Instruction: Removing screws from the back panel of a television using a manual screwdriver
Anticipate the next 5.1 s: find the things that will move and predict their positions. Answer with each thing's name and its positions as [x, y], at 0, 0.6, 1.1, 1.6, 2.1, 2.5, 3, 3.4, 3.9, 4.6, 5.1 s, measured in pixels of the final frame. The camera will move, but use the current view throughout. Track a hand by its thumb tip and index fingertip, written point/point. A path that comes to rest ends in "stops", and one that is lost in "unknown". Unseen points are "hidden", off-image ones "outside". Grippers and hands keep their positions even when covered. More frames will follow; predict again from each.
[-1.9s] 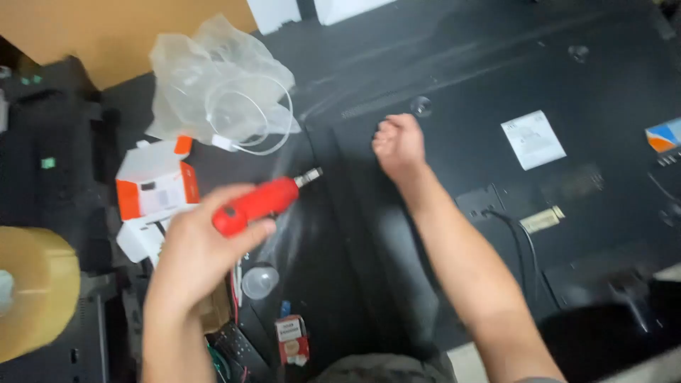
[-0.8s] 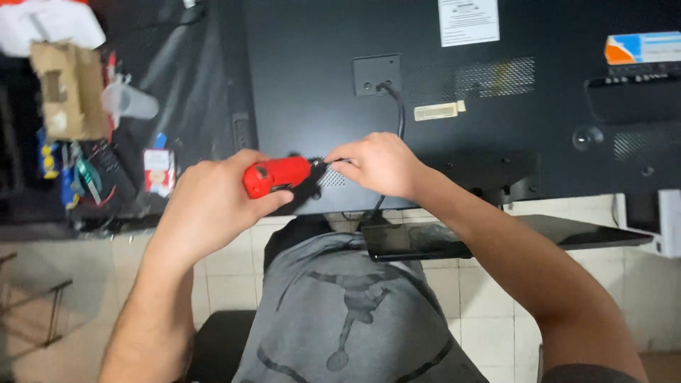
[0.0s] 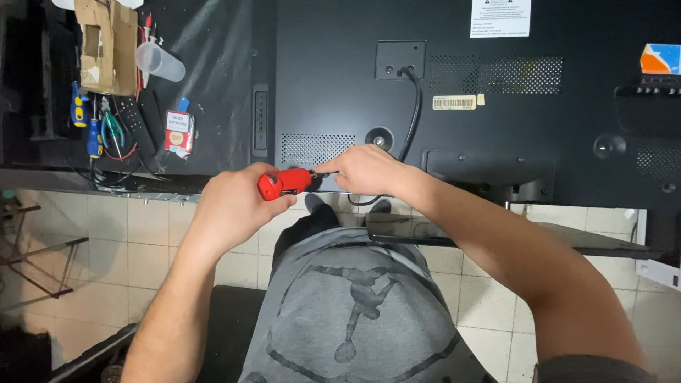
red screwdriver: [288, 182] [307, 185] [313, 180] [317, 180] [310, 176] [315, 179] [312, 180] [285, 195] [306, 181] outside outside
left hand: [290, 205]/[272, 175] [308, 209]/[297, 182] [312, 202]/[298, 179] [310, 200]/[301, 179] [311, 199]/[294, 178] [322, 204]/[297, 179] [318, 204]/[294, 179] [299, 212]/[269, 191] [324, 196]/[293, 177] outside outside
right hand: [339, 178]/[318, 172] [332, 179]/[325, 171] [331, 182]/[335, 172] [328, 179]/[338, 172] [332, 176]/[338, 172] [335, 178]/[335, 170] [335, 176]/[329, 172] [335, 166]/[337, 172] [401, 62]/[404, 57] outside outside

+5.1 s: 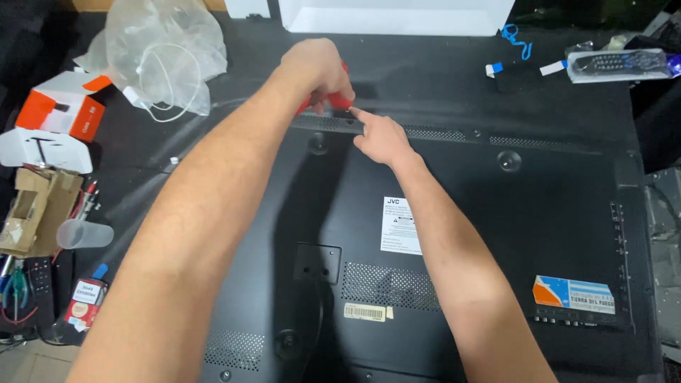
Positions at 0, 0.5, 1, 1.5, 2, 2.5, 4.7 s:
red screwdriver: [333, 98] [340, 102] [343, 104] [344, 103] [348, 103] [345, 102] outside
left hand: [344, 100]/[330, 102] [350, 104]/[337, 105] [344, 108]/[336, 106] [346, 105]/[341, 104] [350, 105]/[346, 105] [346, 104]/[342, 103] outside
right hand: [364, 138]/[350, 108] [360, 139]/[352, 113] [359, 138]/[350, 115] [352, 123]/[352, 116] [351, 122]/[353, 117] [352, 122]/[351, 118] [369, 117]/[366, 129]

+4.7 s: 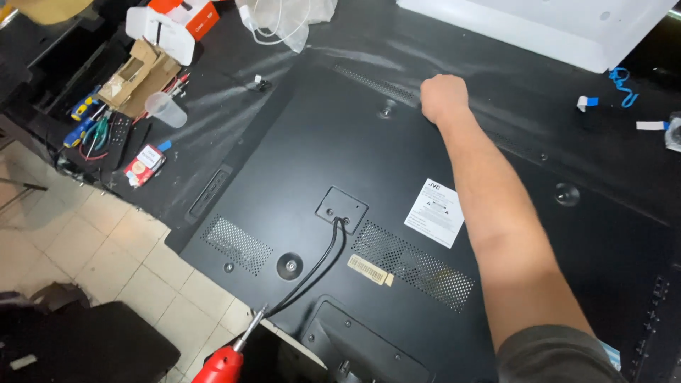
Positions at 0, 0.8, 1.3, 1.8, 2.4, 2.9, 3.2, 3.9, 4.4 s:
red screwdriver: [222, 366] [301, 334] [407, 290] [604, 149] [627, 139] [627, 138] [626, 142] stops
right hand: [443, 102]/[436, 111] [475, 94]/[474, 100] [663, 182]/[652, 188] [575, 171]/[562, 142] [575, 164]/[570, 164] [576, 164]/[566, 161] [573, 163]/[559, 159] [551, 152]/[551, 143] [552, 150]/[551, 146]

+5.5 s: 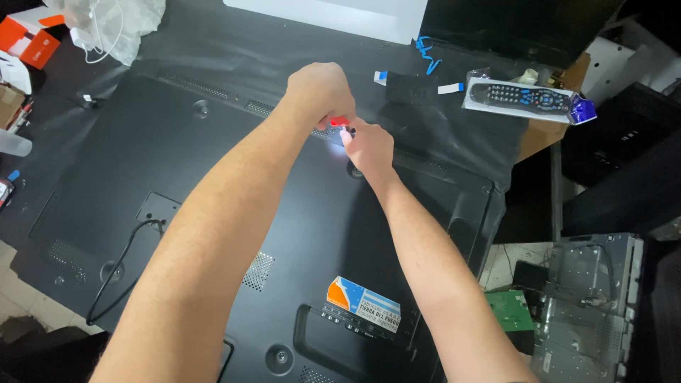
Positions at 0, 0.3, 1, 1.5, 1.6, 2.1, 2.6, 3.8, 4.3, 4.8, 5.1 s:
red screwdriver: [337, 120] [331, 115] [518, 168] [526, 184] [526, 185] [521, 183] hidden [515, 197] [515, 199] [519, 241] [474, 318]
left hand: [329, 115]/[334, 116] [330, 117]/[322, 116] [511, 182]/[494, 180] [528, 189]/[513, 173] [531, 189]/[515, 170] [526, 186]/[512, 165] [520, 182]/[518, 185] [519, 180]/[521, 180] [522, 181]/[521, 183] [514, 260]/[492, 241] [473, 339]/[450, 310]
right hand: [344, 130]/[350, 131] [347, 128]/[348, 133] [499, 197]/[497, 180] [493, 215]/[496, 191] [494, 214]/[497, 190] [492, 215]/[495, 189] [483, 197]/[492, 199] [481, 194]/[488, 198] [482, 195]/[488, 196] [513, 207]/[507, 203] [485, 303]/[481, 305]

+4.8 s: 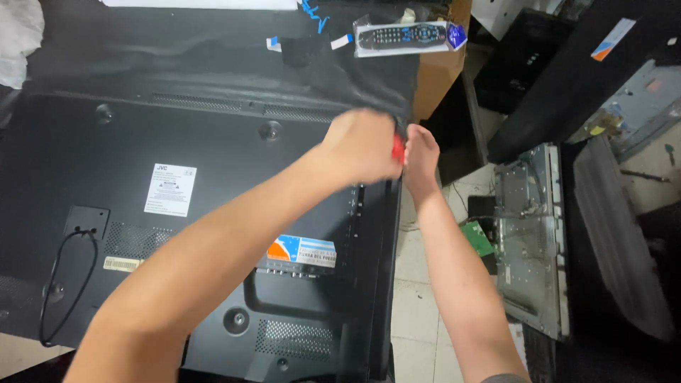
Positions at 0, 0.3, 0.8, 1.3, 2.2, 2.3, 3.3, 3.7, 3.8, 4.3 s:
red screwdriver: [397, 150] [376, 226] [379, 242] [329, 247] hidden hidden hidden hidden hidden [389, 282]
left hand: [395, 167]/[378, 157] [376, 242]/[359, 226] [370, 255]/[359, 247] [383, 260]/[377, 259] [369, 257]/[372, 268] [372, 260]/[375, 271] [378, 258]/[377, 274] [379, 260]/[376, 271] [378, 260]/[376, 273] [377, 293]/[366, 291]
right hand: [411, 132]/[407, 131] [408, 222]/[405, 225] [370, 269]/[382, 247] [374, 267]/[383, 268] [381, 252]/[384, 250] [384, 249]/[388, 248] [377, 254]/[381, 254] [377, 257]/[383, 259] [377, 259]/[383, 259] [396, 257]/[391, 253]

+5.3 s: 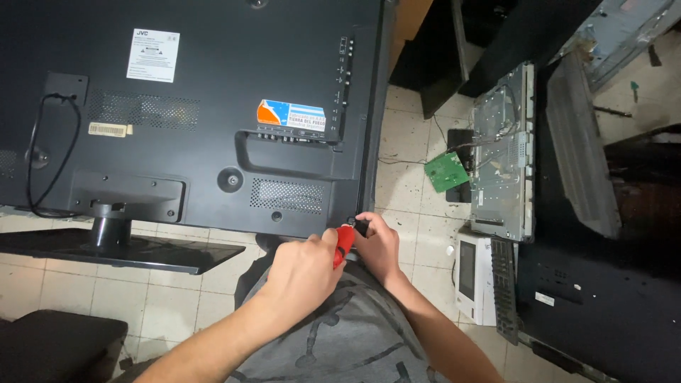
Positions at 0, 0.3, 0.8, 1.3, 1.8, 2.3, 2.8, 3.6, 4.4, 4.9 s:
red screwdriver: [342, 244] [342, 243] [317, 250] [346, 234] [343, 240] [347, 238] [336, 238] [334, 239] [305, 242] [305, 244]
left hand: [338, 262]/[325, 247] [337, 257]/[325, 250] [342, 248]/[339, 241] [332, 251]/[330, 241] [329, 269]/[328, 242] [325, 258]/[331, 239] [328, 260]/[321, 234] [327, 260]/[319, 238] [356, 236]/[360, 238] [351, 236]/[350, 245]

